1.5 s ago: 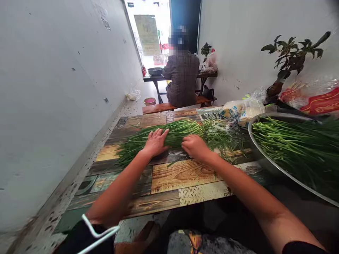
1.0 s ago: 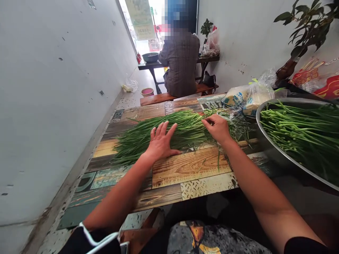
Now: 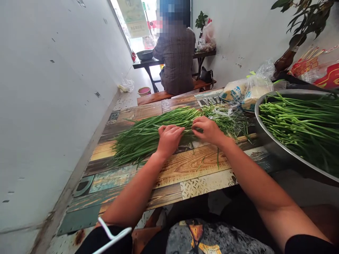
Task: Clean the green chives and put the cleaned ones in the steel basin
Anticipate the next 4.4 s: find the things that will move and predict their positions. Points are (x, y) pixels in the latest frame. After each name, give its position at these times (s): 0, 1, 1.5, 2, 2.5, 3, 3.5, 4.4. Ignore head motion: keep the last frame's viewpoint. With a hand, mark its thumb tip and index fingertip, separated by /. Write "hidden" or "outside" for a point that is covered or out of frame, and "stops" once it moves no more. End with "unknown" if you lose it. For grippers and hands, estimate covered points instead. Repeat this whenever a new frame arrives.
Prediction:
right hand: (193, 130)/(192, 131) (188, 135)/(189, 134) (212, 113)/(215, 118) (190, 131)/(191, 136) (200, 118)/(203, 124) (199, 128)/(200, 128) (190, 133)/(191, 133) (208, 119)/(208, 120)

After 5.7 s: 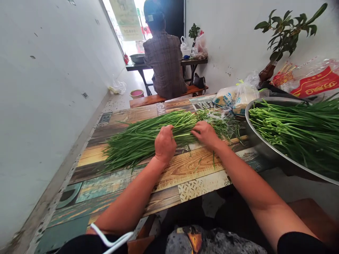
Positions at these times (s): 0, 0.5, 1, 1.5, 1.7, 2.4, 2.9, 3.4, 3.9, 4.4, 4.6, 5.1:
left hand: (171, 131)/(174, 127) (180, 135)/(181, 131) (183, 136)/(184, 135) (181, 136)/(183, 135) (181, 136)/(183, 135) (182, 136)/(183, 135) (181, 135)/(182, 133) (182, 135)/(184, 135) (181, 136)/(181, 136) (180, 135)/(181, 135) (181, 135)/(181, 135) (177, 132)/(178, 130)
right hand: (192, 131)/(192, 133) (190, 128)/(190, 130) (186, 134)/(188, 136) (201, 121)/(201, 115) (190, 132)/(187, 128) (200, 119)/(201, 122) (198, 128)/(192, 128) (185, 136)/(186, 139) (203, 116)/(202, 113) (191, 129)/(190, 132) (192, 124)/(191, 128) (192, 128)/(191, 123)

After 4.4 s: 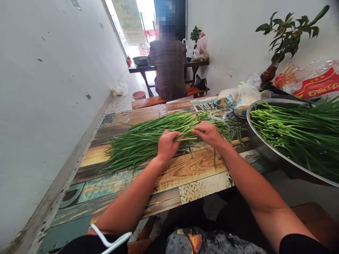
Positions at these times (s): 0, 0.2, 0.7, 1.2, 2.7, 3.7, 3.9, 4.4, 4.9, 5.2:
left hand: (182, 136)/(182, 136) (183, 136)/(182, 137) (178, 133)/(179, 131) (172, 129)/(174, 128) (178, 139)/(184, 136) (181, 139)/(186, 136) (181, 139)/(186, 136) (180, 136)/(183, 133) (180, 135)/(182, 133) (183, 140)/(186, 138)
right hand: (192, 131)/(191, 133) (193, 125)/(192, 129) (193, 130)/(193, 124) (185, 135)/(184, 131) (196, 128)/(194, 124) (196, 122)/(197, 127) (198, 120)/(199, 126) (203, 122)/(205, 128) (190, 143)/(192, 145) (188, 136)/(190, 138)

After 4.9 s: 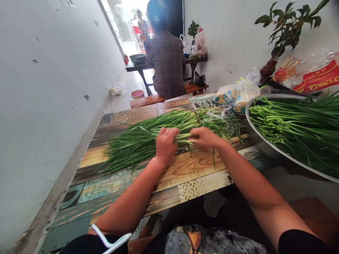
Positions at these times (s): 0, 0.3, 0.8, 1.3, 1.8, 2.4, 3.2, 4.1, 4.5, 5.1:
left hand: (177, 134)/(180, 132) (181, 138)/(184, 137) (179, 134)/(179, 138) (178, 133)/(179, 136) (179, 134)/(180, 137) (178, 135)/(181, 135) (180, 136)/(182, 134) (176, 132)/(176, 132) (168, 130)/(167, 128) (173, 130)/(173, 131)
right hand: (188, 142)/(190, 143) (186, 134)/(188, 137) (196, 117)/(196, 129) (193, 124)/(195, 128) (189, 130)/(187, 131) (189, 130)/(190, 130) (189, 130)/(195, 130) (191, 129)/(193, 132) (192, 132)/(192, 133) (187, 133)/(183, 127)

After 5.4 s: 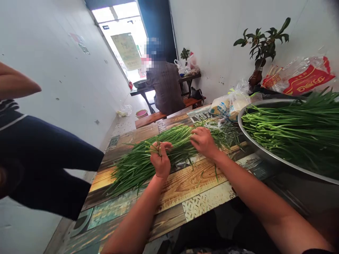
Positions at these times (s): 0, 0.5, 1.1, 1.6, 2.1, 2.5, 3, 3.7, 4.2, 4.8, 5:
small bunch of green chives: (157, 155) (157, 156) (163, 162) (161, 161) (162, 160) (162, 161) (161, 161) (159, 158) (160, 159) (163, 162) (164, 162)
left hand: (161, 145)/(164, 145) (163, 146)/(165, 146) (182, 153)/(183, 150) (175, 154)/(180, 144) (175, 153)/(180, 148) (175, 155)/(180, 148) (174, 154)/(180, 148) (171, 150)/(174, 145) (173, 151)/(176, 144) (177, 155)/(181, 150) (177, 156)/(181, 151)
right hand: (190, 141)/(188, 140) (197, 130)/(198, 133) (189, 142)/(186, 139) (186, 145)/(185, 142) (201, 129)/(200, 127) (187, 145)/(186, 144) (194, 131)/(198, 137) (192, 141)/(191, 142) (190, 140)/(189, 143) (185, 148)/(183, 148) (184, 146)/(187, 148)

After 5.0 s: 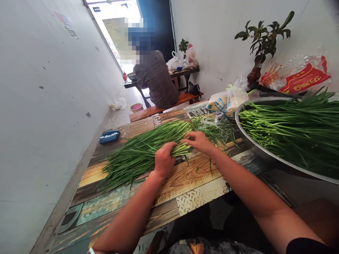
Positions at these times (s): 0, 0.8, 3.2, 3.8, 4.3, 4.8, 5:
small bunch of green chives: (159, 157) (163, 154) hidden outside hidden hidden outside
single green chive stalk: hidden hidden hidden hidden hidden (248, 123) (214, 151)
left hand: (173, 151)/(177, 146) (177, 150)/(183, 145) (190, 156)/(193, 146) (173, 151)/(167, 139) (198, 151)/(185, 129) (263, 140)/(264, 119) (217, 150)/(226, 139)
right hand: (181, 141)/(183, 143) (185, 132)/(190, 141) unknown

